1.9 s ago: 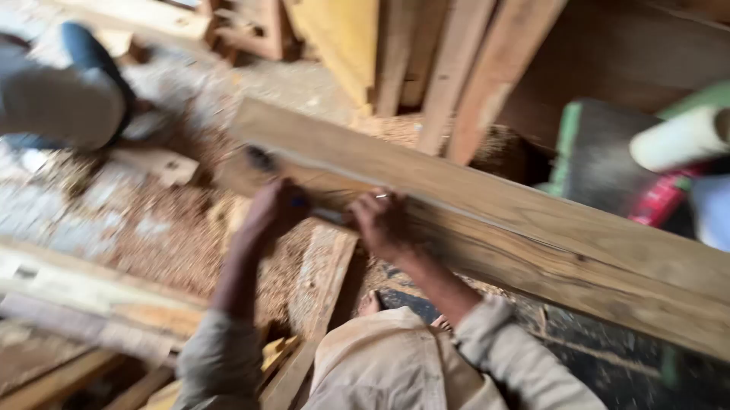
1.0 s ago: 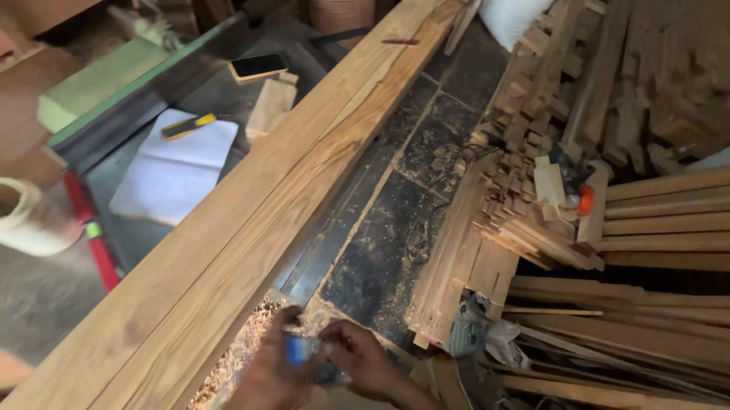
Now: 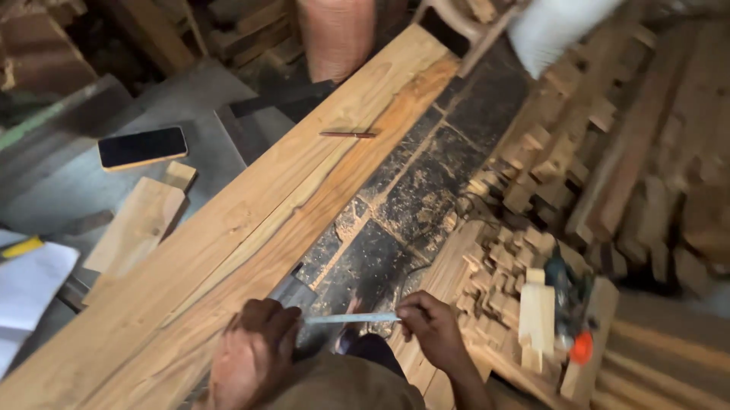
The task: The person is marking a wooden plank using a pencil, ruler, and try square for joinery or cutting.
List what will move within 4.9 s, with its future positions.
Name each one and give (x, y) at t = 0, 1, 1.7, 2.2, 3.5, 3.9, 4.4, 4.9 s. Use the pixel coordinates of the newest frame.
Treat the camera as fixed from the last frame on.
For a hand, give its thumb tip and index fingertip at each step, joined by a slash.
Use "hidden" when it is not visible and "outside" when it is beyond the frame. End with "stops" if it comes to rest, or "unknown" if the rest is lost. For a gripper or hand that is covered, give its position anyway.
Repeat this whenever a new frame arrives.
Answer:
blue tape measure: (336, 319) (339, 150) (487, 176) (486, 146) stops
left hand: (295, 334)/(295, 318) (335, 147)/(332, 146) (479, 178)/(473, 175) (469, 163)/(466, 162) (474, 153)/(470, 152) stops
right hand: (403, 314)/(399, 314) (592, 79)/(587, 51) (519, 160)/(514, 153) (519, 112)/(513, 111) (514, 109)/(512, 106) stops

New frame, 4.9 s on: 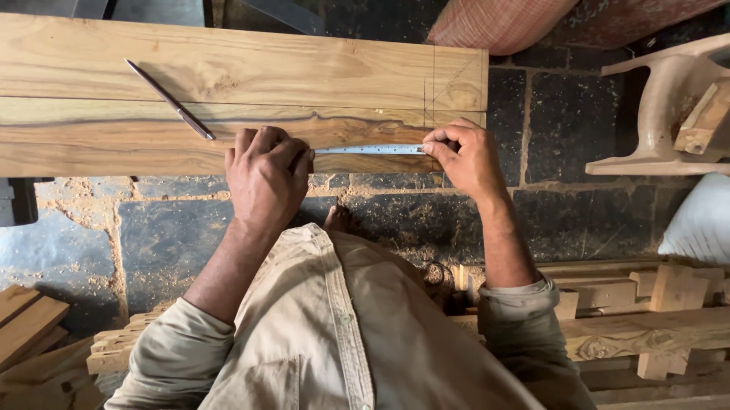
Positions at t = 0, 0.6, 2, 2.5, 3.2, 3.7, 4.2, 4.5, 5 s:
blue tape measure: (354, 149) (366, 150) (326, 150) (333, 151) (322, 158) (304, 151) (307, 151) stops
left hand: (310, 154)/(305, 149) (333, 155)/(329, 155) (289, 151)/(283, 151) (301, 155)/(296, 156) (285, 157)/(281, 157) (269, 152)/(263, 150) (273, 152)/(267, 151) (284, 151)/(274, 149) (281, 152)/(275, 150)
right hand: (426, 147)/(428, 142) (423, 145)/(425, 141) (384, 144)/(387, 138) (384, 143)/(387, 137) (374, 150)/(375, 147) (354, 144)/(359, 139) (359, 144)/(363, 139) (357, 141)/(360, 135) (353, 139)/(355, 134)

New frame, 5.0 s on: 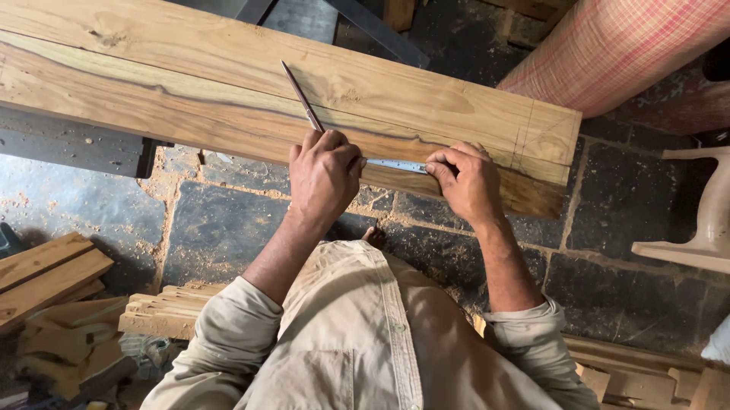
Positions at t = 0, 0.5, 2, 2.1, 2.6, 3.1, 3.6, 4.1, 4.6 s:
blue tape measure: (387, 163) (376, 150) (377, 148) (378, 147) (370, 141) stops
brown and silver pen: (302, 97) (322, 75) (331, 71) stops
left hand: (363, 161)/(358, 158) (352, 141)/(347, 139) (352, 144)/(345, 142) (353, 143)/(347, 141) (344, 135)/(337, 135) stops
right hand: (427, 165)/(430, 161) (412, 159)/(417, 155) (418, 148)/(422, 144) (420, 148)/(423, 143) (410, 144)/(415, 141) (405, 146)/(411, 142) (407, 147)/(414, 142) (410, 146)/(415, 141) (406, 141)/(411, 137)

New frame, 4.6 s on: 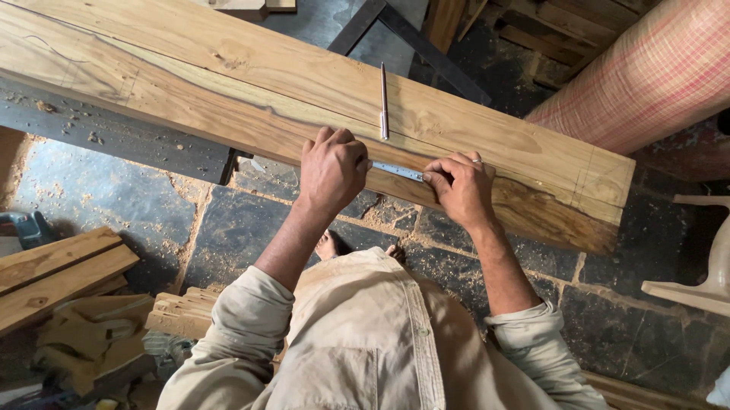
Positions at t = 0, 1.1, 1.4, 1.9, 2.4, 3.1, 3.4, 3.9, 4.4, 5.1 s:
blue tape measure: (389, 169) (367, 157) (366, 155) (362, 152) (363, 153) (358, 145) stops
left hand: (368, 161)/(363, 158) (344, 149)/(339, 145) (346, 149)/(339, 147) (343, 145)/(335, 143) (342, 146)/(336, 144) (333, 137)/(328, 136) (334, 139)/(326, 139) (339, 138)/(329, 138) (340, 138)/(331, 138) (337, 135)/(330, 132)
right hand: (423, 174)/(427, 170) (400, 164)/(407, 160) (399, 162)/(405, 158) (398, 159)/(402, 154) (397, 158)/(402, 154) (389, 154)/(395, 150) stops

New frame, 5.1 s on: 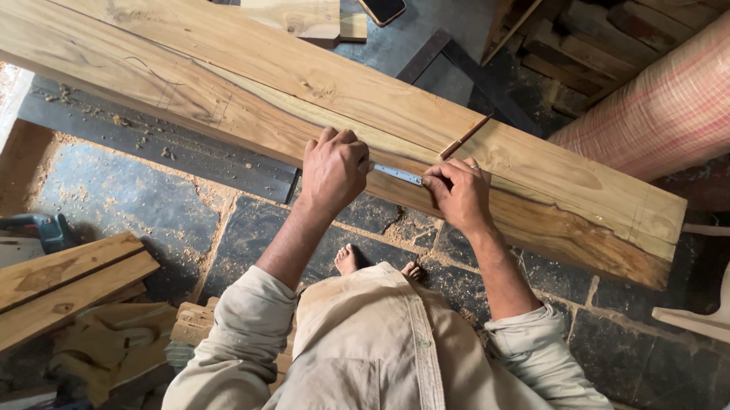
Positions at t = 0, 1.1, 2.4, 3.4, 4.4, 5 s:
blue tape measure: (390, 171) (356, 173) (354, 172) (316, 166) (312, 164) (306, 165)
left hand: (371, 164)/(364, 160) (330, 161)/(327, 162) (333, 166)/(328, 166) (292, 155)/(291, 159) (292, 158)/(284, 156) (284, 154)/(278, 155)
right hand: (422, 179)/(427, 176) (388, 182)/(393, 179) (386, 179)/(391, 177) (350, 174)/(356, 171) (347, 171)/(352, 168) (341, 170)/(345, 168)

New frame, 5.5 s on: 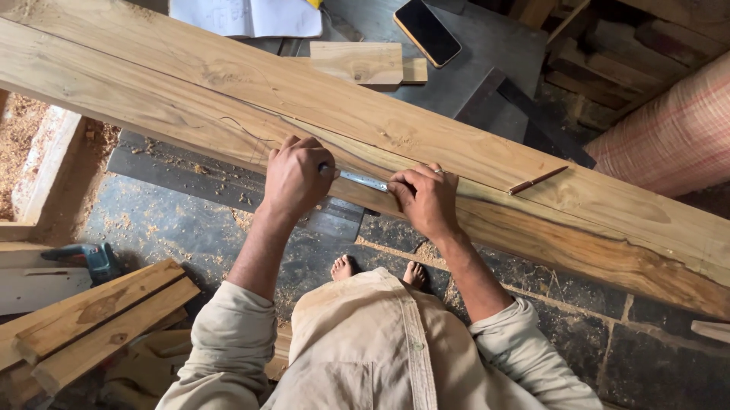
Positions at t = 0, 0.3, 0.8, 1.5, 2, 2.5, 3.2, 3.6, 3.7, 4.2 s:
blue tape measure: (354, 178) (353, 176) (353, 175) (351, 174) (335, 172) (330, 169) (330, 168) (329, 169) stops
left hand: (336, 171)/(329, 168) (336, 172)/(328, 166) (334, 168)/(327, 164) (333, 169)/(326, 166) (317, 165)/(309, 162) (313, 165)/(304, 159) (311, 161)/(302, 157) (314, 165)/(307, 162) (314, 165)/(308, 163) (310, 171)/(301, 165)
right hand: (387, 185)/(393, 184) (386, 183)/(392, 181) (386, 182)/(392, 181) (385, 181)/(390, 178) (368, 178)/(373, 176) (363, 176)/(369, 175) (362, 176)/(369, 173) (359, 176)/(366, 175) stops

